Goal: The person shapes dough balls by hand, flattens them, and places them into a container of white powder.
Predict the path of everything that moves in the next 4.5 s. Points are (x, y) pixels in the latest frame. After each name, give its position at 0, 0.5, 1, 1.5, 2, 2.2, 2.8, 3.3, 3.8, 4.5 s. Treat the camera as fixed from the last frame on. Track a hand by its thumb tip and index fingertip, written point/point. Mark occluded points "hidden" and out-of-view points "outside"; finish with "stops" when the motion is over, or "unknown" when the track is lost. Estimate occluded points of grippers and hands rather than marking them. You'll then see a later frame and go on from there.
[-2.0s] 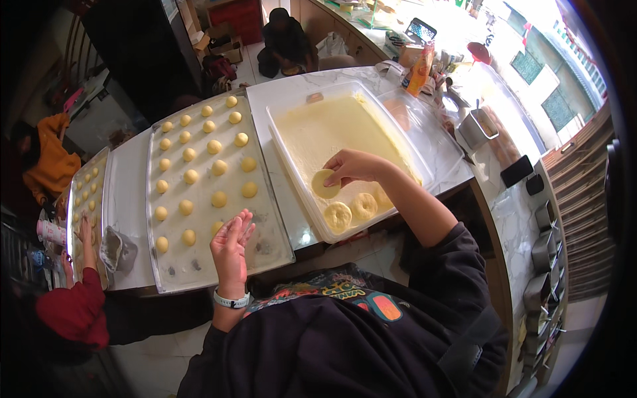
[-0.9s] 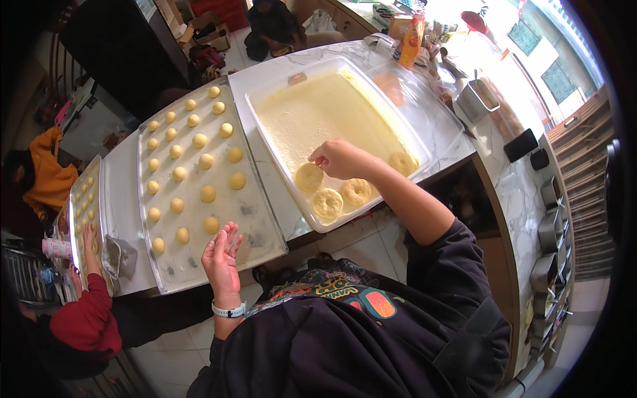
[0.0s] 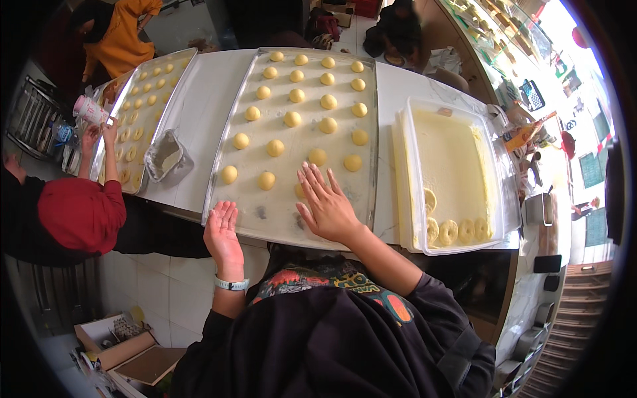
round yellow dough piece: (302, 190) (302, 192) (303, 193) (307, 189) (307, 190) (303, 194) (343, 195) (350, 204) (358, 221) (372, 231)
left hand: (210, 212)/(221, 202) (200, 212)/(213, 205) (202, 211)/(214, 206) (205, 211)/(216, 206) (227, 207)/(240, 207) (276, 209)/(289, 213) (334, 197)/(338, 190) (342, 205)/(344, 194) (352, 222)/(350, 209) (362, 225)/(360, 210)
right hand: (299, 205)/(305, 172) (300, 209)/(302, 181) (303, 207)/(304, 179) (324, 196)/(315, 189) (312, 201)/(313, 186) (306, 202)/(313, 188) (342, 216)/(347, 201) (356, 225)/(361, 206) (362, 229)/(371, 204) (377, 233)/(375, 218)

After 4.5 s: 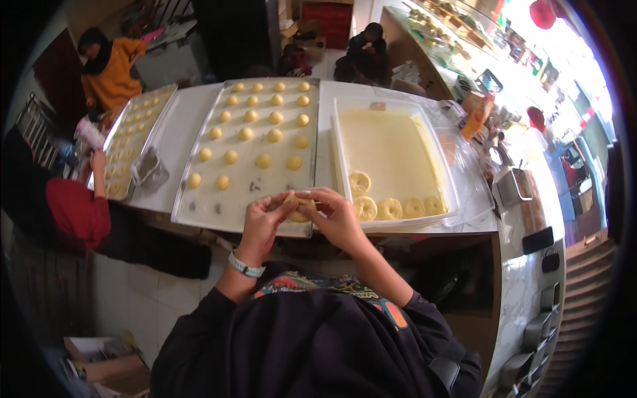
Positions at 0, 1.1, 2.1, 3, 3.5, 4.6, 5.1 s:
round yellow dough piece: (300, 208) (291, 212) (281, 200) (282, 191) (286, 201) (387, 180) (383, 181)
left hand: (289, 203)/(290, 192) (284, 202)/(288, 200) (275, 192)/(281, 192) (279, 182)/(285, 183) (285, 191)/(291, 193) (255, 196)/(262, 192) (252, 195)/(260, 192)
right hand: (304, 209)/(301, 196) (296, 205)/(294, 194) (293, 196)/(292, 188) (296, 191)/(296, 184) (294, 197)/(293, 187) (387, 183)/(384, 177) (392, 181)/(392, 172)

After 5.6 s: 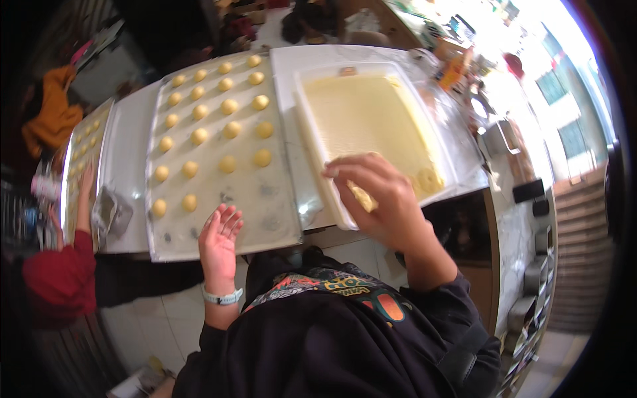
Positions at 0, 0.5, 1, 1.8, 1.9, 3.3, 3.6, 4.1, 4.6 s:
round yellow dough piece: (189, 203) (189, 203) (195, 202) (196, 201) (198, 200) (213, 203) (229, 202) (239, 212) (238, 214)
left hand: (215, 214)/(223, 205) (149, 252)/(159, 242) (138, 264)/(144, 256) (139, 254)/(145, 248) (139, 254)/(145, 247) (209, 206)/(216, 200) (224, 202)/(234, 199) (234, 209)/(239, 197) (227, 208)/(233, 199)
right hand: (344, 186)/(334, 176) (195, 226)/(190, 191) (199, 226)/(195, 195) (208, 199)/(201, 194) (213, 200)/(204, 197) (215, 222)/(219, 207) (232, 211)/(237, 192) (238, 213)/(238, 196) (239, 213)/(238, 199)

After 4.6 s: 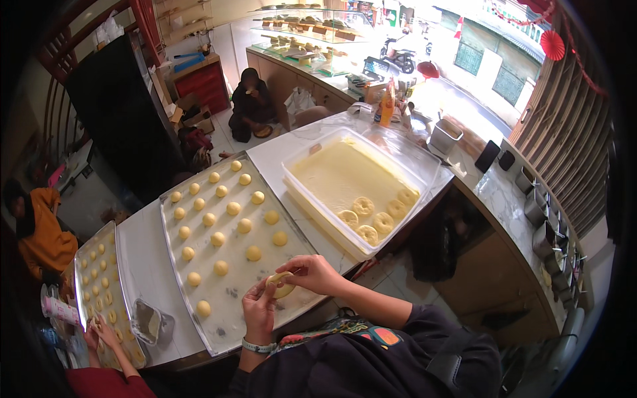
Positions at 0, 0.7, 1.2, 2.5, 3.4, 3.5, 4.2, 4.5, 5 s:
round yellow dough piece: (281, 285) (282, 283) (280, 280) (284, 287) (298, 282) (297, 280) (293, 276) stops
left hand: (269, 284)/(270, 277) (273, 280)/(275, 274) (265, 278)/(268, 273) (274, 278)/(280, 277) (292, 278)/(296, 275) (289, 276)/(294, 274) (278, 271)/(285, 269) stops
right hand: (283, 281)/(277, 273) (282, 278)/(275, 268) (285, 270)/(278, 262) (285, 280)/(277, 272) (302, 284)/(290, 275) (302, 280)/(291, 271) (299, 270)/(293, 261) stops

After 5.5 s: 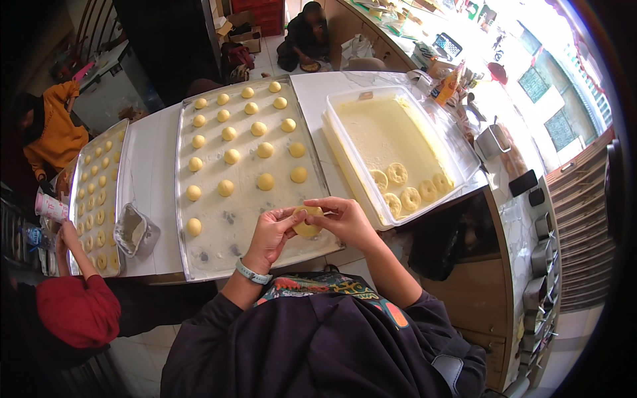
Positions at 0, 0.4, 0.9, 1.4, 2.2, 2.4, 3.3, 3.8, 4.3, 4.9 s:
round yellow dough piece: (308, 221) (309, 219) (314, 223) (397, 183) (416, 169) (413, 164) (378, 197) (356, 195) (339, 203) (429, 164)
left hand: (300, 211)/(305, 210) (301, 210)/(306, 209) (308, 211)/(313, 212) (284, 204)/(290, 194) (286, 222)/(292, 218) (296, 214)/(301, 210) (361, 188)/(364, 187) (342, 180)/(346, 183) (336, 189)/(340, 190) (247, 189)/(253, 182)
right hand: (315, 216)/(312, 202) (318, 216)/(313, 203) (321, 218)/(317, 197) (400, 181)/(390, 171) (414, 170)/(405, 163) (412, 168)/(401, 156) (380, 189)/(370, 178) (362, 192)/(356, 171) (342, 204)/(336, 183) (427, 164)/(422, 156)

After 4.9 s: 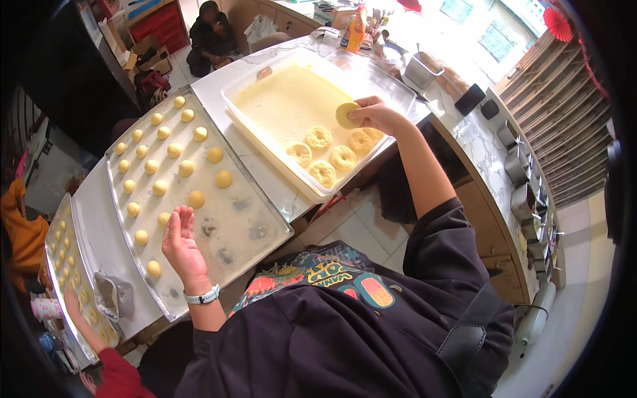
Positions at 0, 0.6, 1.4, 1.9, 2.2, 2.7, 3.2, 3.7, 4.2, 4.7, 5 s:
round yellow dough piece: (348, 115) (333, 127) stops
yellow dough ring: (360, 142) (360, 142) (360, 142) (360, 142) (360, 142) (356, 143) (355, 140) (286, 174) (226, 212) (217, 221) (219, 217)
left hand: (174, 217)/(178, 208) (196, 227)/(197, 221) (201, 236)/(202, 231) (205, 238)/(205, 234) (206, 251)/(206, 248) (207, 249)/(208, 246) (228, 197)/(228, 189) (269, 178)/(271, 168) (216, 204)/(224, 199) (213, 213)/(224, 210) (213, 209)/(224, 207)
right hand: (347, 115)/(340, 109) (333, 130)/(322, 122) (346, 131)/(333, 131) (348, 129)/(336, 130) (371, 107)/(364, 103) (359, 142)/(353, 134) (355, 145)/(350, 135) (291, 169)/(283, 158) (236, 204)/(230, 193) (231, 213)/(225, 199) (234, 213)/(231, 196)

